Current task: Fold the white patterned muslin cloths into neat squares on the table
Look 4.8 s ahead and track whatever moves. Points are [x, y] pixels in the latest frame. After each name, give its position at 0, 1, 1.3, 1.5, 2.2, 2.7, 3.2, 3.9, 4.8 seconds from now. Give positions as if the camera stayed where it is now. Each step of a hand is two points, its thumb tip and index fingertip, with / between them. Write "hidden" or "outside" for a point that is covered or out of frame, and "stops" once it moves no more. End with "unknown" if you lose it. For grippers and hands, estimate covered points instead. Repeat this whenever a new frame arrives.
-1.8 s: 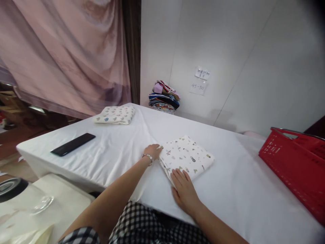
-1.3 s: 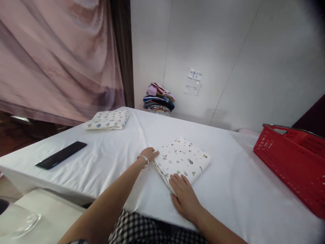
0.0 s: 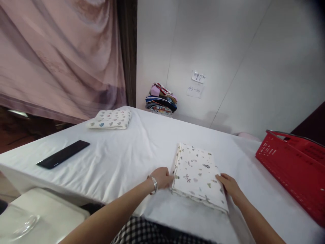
left hand: [174, 177]/[169, 181] [184, 151]/[181, 153] [183, 150]/[181, 150] [180, 149]/[179, 150] [185, 142]/[181, 144] [179, 140]/[178, 139] unknown
right hand: [217, 174]/[216, 175] [194, 180]/[192, 169] [194, 181]/[192, 169] [194, 180]/[192, 170] [204, 174]/[203, 167] [205, 175]/[203, 167] unknown

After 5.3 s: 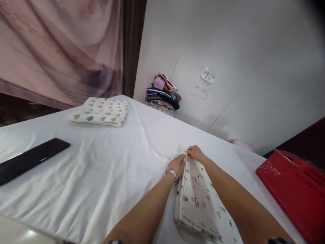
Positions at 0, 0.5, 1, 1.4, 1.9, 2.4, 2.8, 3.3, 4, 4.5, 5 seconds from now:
right hand: [188, 152]/[187, 155] [186, 151]/[184, 152] [185, 152]/[183, 151] [185, 157]/[187, 159] [184, 156]/[184, 156] [188, 167]/[191, 172] [189, 180]/[188, 183] [185, 182]/[183, 181] [190, 176]/[188, 176] [185, 157]/[183, 151] [185, 156]/[183, 151]

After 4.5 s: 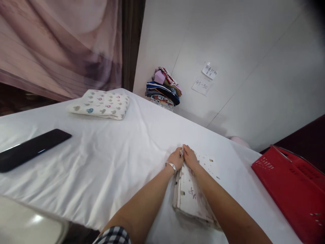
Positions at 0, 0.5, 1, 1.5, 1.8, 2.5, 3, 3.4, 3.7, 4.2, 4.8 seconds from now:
left hand: [182, 156]/[182, 149] [182, 155]/[182, 149] [182, 155]/[182, 149] [182, 154]/[182, 149] [183, 156]/[183, 150] [189, 173]/[190, 167] [186, 172]/[181, 160] [186, 174]/[177, 164] [188, 179]/[180, 168] [188, 176]/[179, 166] [188, 163]/[177, 154]
right hand: [184, 151]/[182, 145] [184, 150]/[182, 145] [185, 159]/[183, 153] [179, 193]/[178, 177] [179, 191]/[179, 176] [183, 216]/[181, 195] [228, 204]/[226, 191] [222, 193]/[222, 183] [223, 194]/[224, 183] [217, 169]/[219, 165] unknown

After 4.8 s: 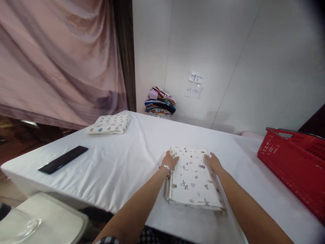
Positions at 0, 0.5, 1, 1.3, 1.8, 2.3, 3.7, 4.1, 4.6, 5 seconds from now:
left hand: [178, 158]/[170, 152] [174, 159]/[170, 152] [176, 157]/[169, 151] [180, 165]/[170, 155] [180, 171]/[173, 160] [178, 172]/[169, 159] [176, 172]/[172, 172] [179, 190]/[176, 189] [182, 180]/[179, 178] [184, 175]/[181, 170]

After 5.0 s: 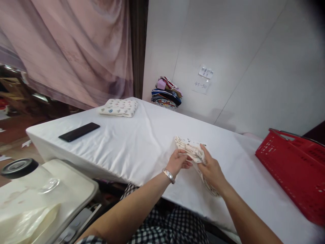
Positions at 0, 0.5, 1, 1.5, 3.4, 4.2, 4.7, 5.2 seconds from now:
white muslin cloth with flamingo and cactus print: [196, 157] [213, 157] [198, 166] [183, 165] [182, 160] [182, 157] [184, 155] [178, 153]
left hand: [187, 157]/[184, 153] [171, 140]/[171, 136] [174, 130]/[172, 126] [169, 141]/[165, 136] unknown
right hand: [201, 163]/[201, 145] [230, 134]/[230, 122] [231, 156]/[225, 148] [205, 156]/[208, 150] [205, 150]/[207, 147] [192, 150]/[197, 145] [187, 157]/[191, 147] [184, 163]/[189, 156]

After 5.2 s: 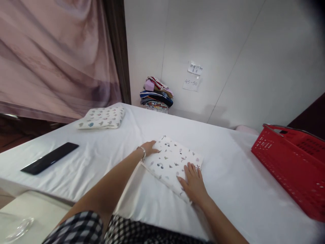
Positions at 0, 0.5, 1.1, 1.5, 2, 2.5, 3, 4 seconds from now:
white muslin cloth with flamingo and cactus print: [173, 165] [172, 165] [169, 161] [167, 160] [164, 156] stops
left hand: [160, 150]/[157, 141] [155, 152]/[150, 148] [152, 139]/[147, 134] [149, 151]/[140, 146] [149, 145]/[146, 140] [170, 171]/[169, 166] [188, 177]/[185, 170] [185, 171]/[184, 172]
right hand: [181, 178]/[185, 166] [188, 159]/[190, 152] [187, 162]/[191, 163] [185, 161]/[190, 161] [179, 167]/[184, 170] [188, 165]/[188, 172] [189, 169]/[189, 173] [186, 174]/[188, 177]

